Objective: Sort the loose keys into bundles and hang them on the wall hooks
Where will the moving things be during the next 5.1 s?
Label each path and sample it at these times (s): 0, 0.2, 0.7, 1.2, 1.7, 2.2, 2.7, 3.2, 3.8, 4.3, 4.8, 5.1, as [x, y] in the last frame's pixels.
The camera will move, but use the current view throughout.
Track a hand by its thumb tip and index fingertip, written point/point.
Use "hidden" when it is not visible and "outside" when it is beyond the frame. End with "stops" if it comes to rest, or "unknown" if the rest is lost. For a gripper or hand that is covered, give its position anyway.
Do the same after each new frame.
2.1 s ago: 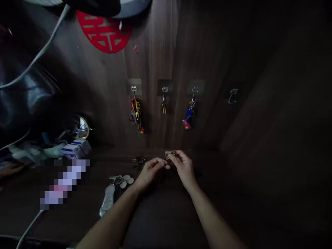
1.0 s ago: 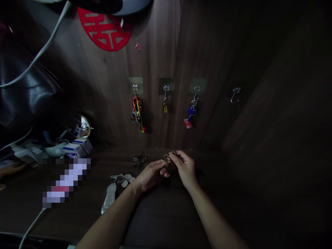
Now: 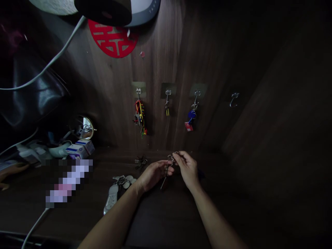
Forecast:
key bunch with red tag: [168, 170] [168, 170] [170, 164] [187, 137] [192, 120] [191, 121] stops
small dark metal key bunch: hidden hidden hidden [180, 166] [180, 166] [180, 166] [180, 166] [180, 166] [180, 166] [180, 166] [171, 174] [172, 170]
left hand: [166, 164]/[172, 164] [169, 166]/[173, 167] [168, 164]/[171, 163] [170, 167]/[173, 164] [170, 167]/[173, 165] [170, 167]/[173, 165] [170, 167]/[173, 165] [165, 163]/[164, 162] [155, 163]/[160, 161] [153, 167]/[161, 165] [163, 167]/[168, 167] [172, 175]/[173, 169]
right hand: [175, 154]/[174, 156] [174, 152]/[174, 154] [175, 146]/[175, 148] [192, 123]/[190, 126] [200, 103]/[199, 99] [196, 109]/[199, 103] [199, 124]/[202, 118] [196, 146]/[196, 143] [180, 164]/[175, 162] [170, 178]/[163, 179] [171, 169]/[170, 171] [172, 166]/[173, 167]

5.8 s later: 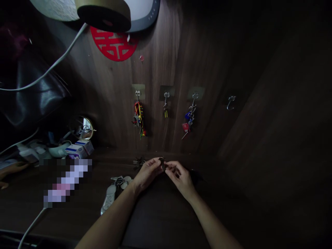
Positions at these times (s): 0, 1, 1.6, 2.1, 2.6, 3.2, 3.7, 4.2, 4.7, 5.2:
small dark metal key bunch: [162, 165] [164, 165] [164, 165] [164, 166] [166, 168] [168, 173] [168, 172] [165, 161] [170, 124] [166, 111]
left hand: [161, 162]/[163, 161] [162, 163]/[161, 163] [161, 161]/[163, 164] [161, 162]/[163, 164] [164, 165]/[165, 167] [167, 169]/[167, 172] [166, 169]/[168, 170] [162, 162]/[165, 163] [162, 160]/[164, 163] [161, 159]/[163, 163]
right hand: [167, 170]/[166, 165] [170, 166]/[169, 169] [172, 164]/[172, 168] [171, 164]/[171, 167] [173, 164]/[168, 163] [170, 165]/[170, 169] [170, 165]/[170, 168] [168, 153]/[168, 157] [172, 116]/[172, 117] [167, 102]/[166, 105]

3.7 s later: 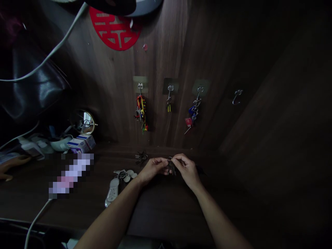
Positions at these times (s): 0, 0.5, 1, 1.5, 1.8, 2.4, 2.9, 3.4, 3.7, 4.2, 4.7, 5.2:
small dark metal key bunch: [172, 166] [169, 156] [174, 118] [170, 106] stops
brass keys on a ring: hidden hidden hidden hidden hidden hidden [166, 164] [167, 164] [169, 163] [170, 162] [166, 158] [166, 157]
left hand: [170, 163]/[171, 164] [165, 157]/[168, 158] [165, 155]/[167, 158] [164, 154]/[166, 157] [164, 154]/[166, 157] [162, 153]/[163, 155] [157, 152]/[157, 152] [159, 155]/[160, 153] [168, 163]/[171, 162] [171, 166]/[171, 162] [168, 160]/[166, 157] [165, 156]/[167, 155]
right hand: [173, 159]/[173, 163] [172, 148]/[171, 151] [177, 110]/[176, 111] [172, 96]/[170, 98] [171, 100]/[170, 102] [175, 136]/[174, 136] [171, 160]/[170, 159] [170, 164]/[169, 167] [169, 158]/[169, 161] [169, 155]/[171, 158] [168, 157]/[168, 152] [172, 154]/[172, 150]

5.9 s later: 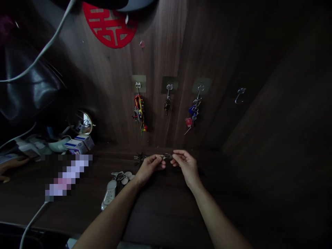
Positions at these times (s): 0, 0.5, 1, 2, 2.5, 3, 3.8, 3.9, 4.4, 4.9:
left hand: [163, 158]/[164, 160] [162, 158]/[165, 156] [164, 160]/[166, 160] [165, 161]/[166, 158] [168, 168]/[167, 157] [162, 159]/[162, 154] [168, 165]/[170, 160] [169, 166]/[170, 161] [168, 166]/[170, 159] [167, 165]/[170, 158]
right hand: [173, 154]/[174, 152] [173, 154]/[171, 154] [167, 160]/[168, 161] [173, 155]/[174, 153] [174, 154]/[175, 152] [174, 154]/[174, 152] [172, 155]/[175, 155] [172, 155]/[175, 155] [174, 154]/[174, 152] [175, 153]/[175, 151]

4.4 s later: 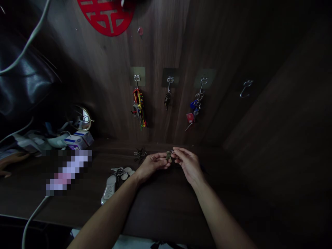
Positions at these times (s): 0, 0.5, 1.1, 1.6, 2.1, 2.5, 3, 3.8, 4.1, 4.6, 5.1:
brass keys on a ring: [170, 156] [170, 155] [171, 138] [169, 99] stops
silver key bunch: [140, 154] [140, 154] [140, 154] [140, 154] [140, 154] [140, 154] [140, 154] [140, 154] [140, 154] [141, 153] [151, 154]
left hand: [168, 162]/[171, 155] [167, 161]/[170, 154] [166, 158]/[168, 154] [166, 157]/[168, 155] [166, 157]/[167, 156] [166, 157]/[167, 155] [167, 158]/[167, 157] [165, 166]/[171, 165] [155, 158]/[160, 156] [141, 156]/[141, 154] [153, 149]/[154, 153]
right hand: [175, 150]/[174, 148] [175, 149]/[175, 147] [173, 135]/[174, 133] [171, 93]/[174, 92] [169, 90]/[174, 89] [172, 100]/[175, 99] [174, 143]/[175, 142] [176, 155]/[173, 155] stops

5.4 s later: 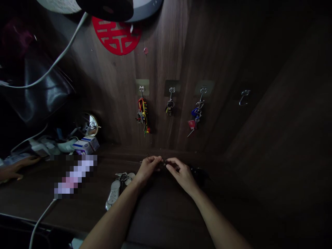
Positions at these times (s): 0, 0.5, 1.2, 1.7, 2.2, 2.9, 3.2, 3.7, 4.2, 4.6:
silver key bunch: [161, 165] [163, 166] [170, 166] [168, 163] [168, 166] [171, 163] [172, 165] [167, 168] [168, 166] [171, 165]
left hand: [163, 157]/[163, 162] [163, 157]/[162, 163] [171, 169]/[172, 164] [169, 162]/[168, 167] [167, 160]/[168, 171] [168, 163]/[168, 161] [170, 166]/[169, 160] [167, 160]/[166, 167] [165, 158]/[165, 163] [162, 156]/[165, 162]
right hand: [168, 166]/[165, 162] [170, 163]/[168, 160] [175, 157]/[174, 158] [174, 161]/[170, 157] [173, 160]/[174, 162] [176, 157]/[175, 160] [175, 158]/[175, 161] [170, 162]/[170, 165] [171, 161]/[171, 163] [174, 159]/[174, 159]

